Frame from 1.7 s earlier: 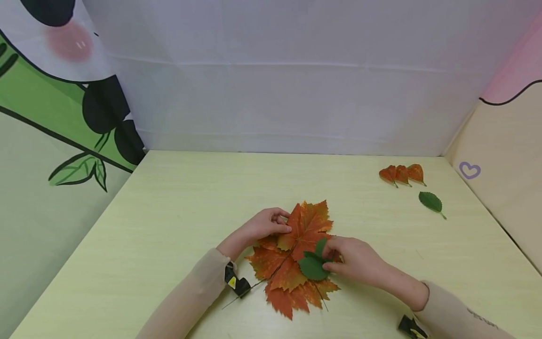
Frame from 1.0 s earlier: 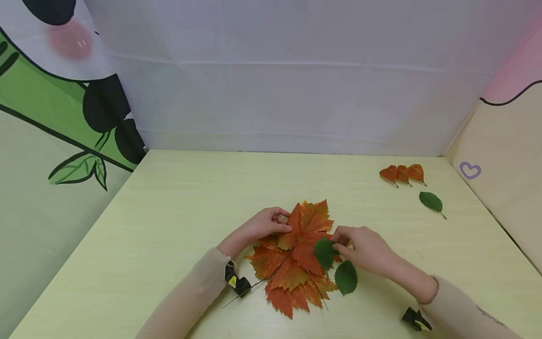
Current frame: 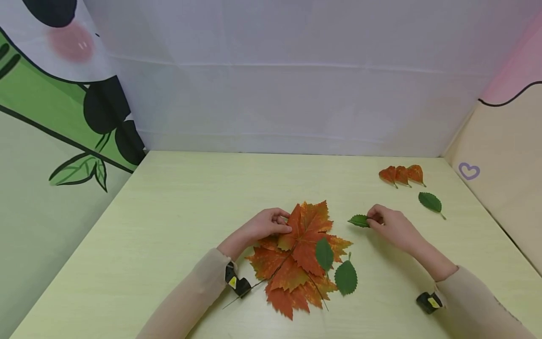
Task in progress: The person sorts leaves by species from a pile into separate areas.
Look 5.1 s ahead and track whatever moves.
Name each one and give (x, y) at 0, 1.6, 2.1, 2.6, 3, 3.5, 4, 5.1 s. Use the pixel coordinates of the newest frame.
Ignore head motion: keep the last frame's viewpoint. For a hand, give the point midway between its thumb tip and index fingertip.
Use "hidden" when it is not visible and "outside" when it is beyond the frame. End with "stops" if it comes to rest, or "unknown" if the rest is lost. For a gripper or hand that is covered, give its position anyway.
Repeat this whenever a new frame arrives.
narrow dark green leaf: (359, 221) (419, 199) (417, 202) stops
right hand: (359, 220) (416, 202) (415, 205) (414, 201) (385, 207) (351, 223) (320, 250) (318, 254)

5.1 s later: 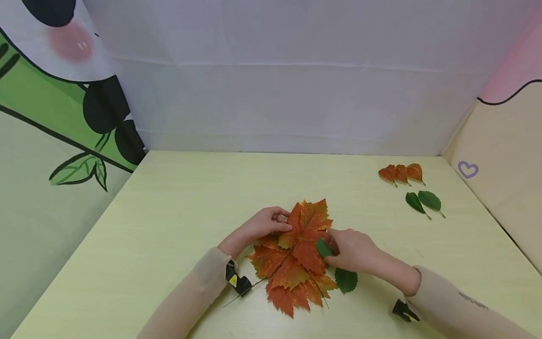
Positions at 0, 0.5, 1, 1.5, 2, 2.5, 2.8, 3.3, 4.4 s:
oval green leaf: (324, 249) (334, 243) (344, 231) (369, 216) (392, 208) (404, 203) stops
right hand: (318, 253) (331, 242) (343, 229) (365, 216) (389, 209) (402, 207) (401, 208) (390, 212) (345, 271)

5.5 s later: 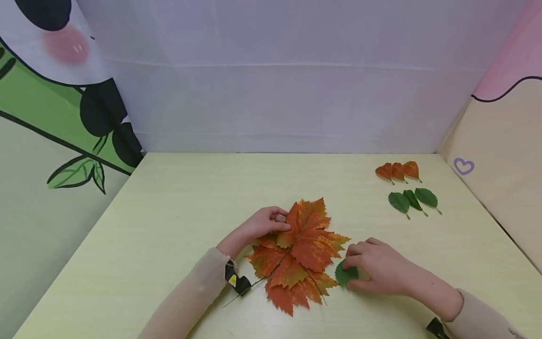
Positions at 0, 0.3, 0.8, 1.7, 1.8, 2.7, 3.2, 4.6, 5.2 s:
round serrated green leaf: (346, 274) (354, 269) (366, 241) (384, 204) stops
red-orange maple leaf: (307, 233) (308, 233) (307, 233) (307, 231) (307, 231) (305, 223) (275, 188) (192, 178) (191, 183)
left hand: (282, 220) (283, 220) (283, 220) (281, 219) (281, 218) (280, 208) (251, 185) (168, 172) (160, 183)
right hand: (338, 278) (339, 271) (354, 238) (374, 200) (375, 199) (379, 199) (380, 200) stops

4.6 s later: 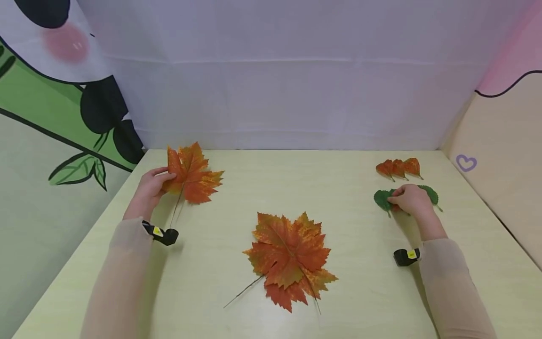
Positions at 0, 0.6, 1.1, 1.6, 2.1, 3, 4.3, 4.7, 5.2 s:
yellow-orange maple leaf: (288, 250) (288, 250) (288, 250) (288, 250) (288, 250) (289, 245) (288, 219) (273, 197) (247, 174)
left hand: (168, 169) (161, 180) unknown

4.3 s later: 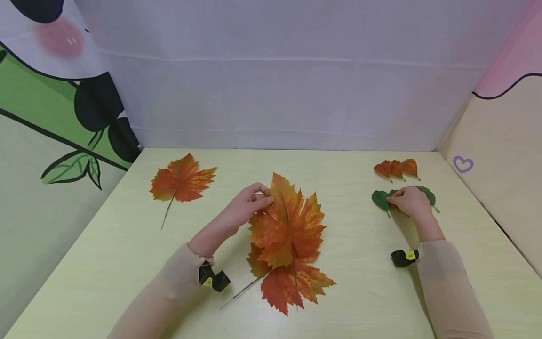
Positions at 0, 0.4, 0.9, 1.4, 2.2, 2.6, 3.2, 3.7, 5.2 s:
yellow-orange maple leaf: (287, 221) (272, 199) (245, 175) (234, 172) (234, 181) stops
dark red maple leaf: (290, 278) (290, 278) (290, 278) (290, 278) (290, 278) (290, 278) (290, 278) (290, 278) (294, 240)
left hand: (264, 199) (250, 175) (226, 155) (216, 152) (218, 159) (218, 158) (238, 165) (272, 206) (290, 210)

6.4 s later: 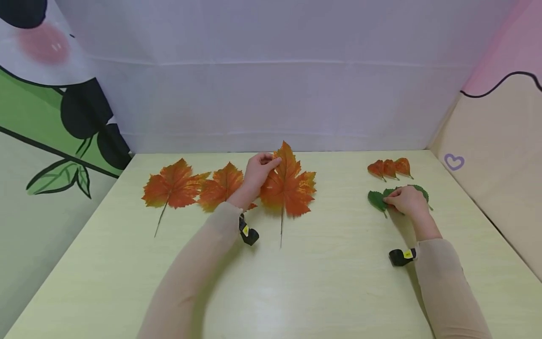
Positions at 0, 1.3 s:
left hand: (272, 160) (260, 166)

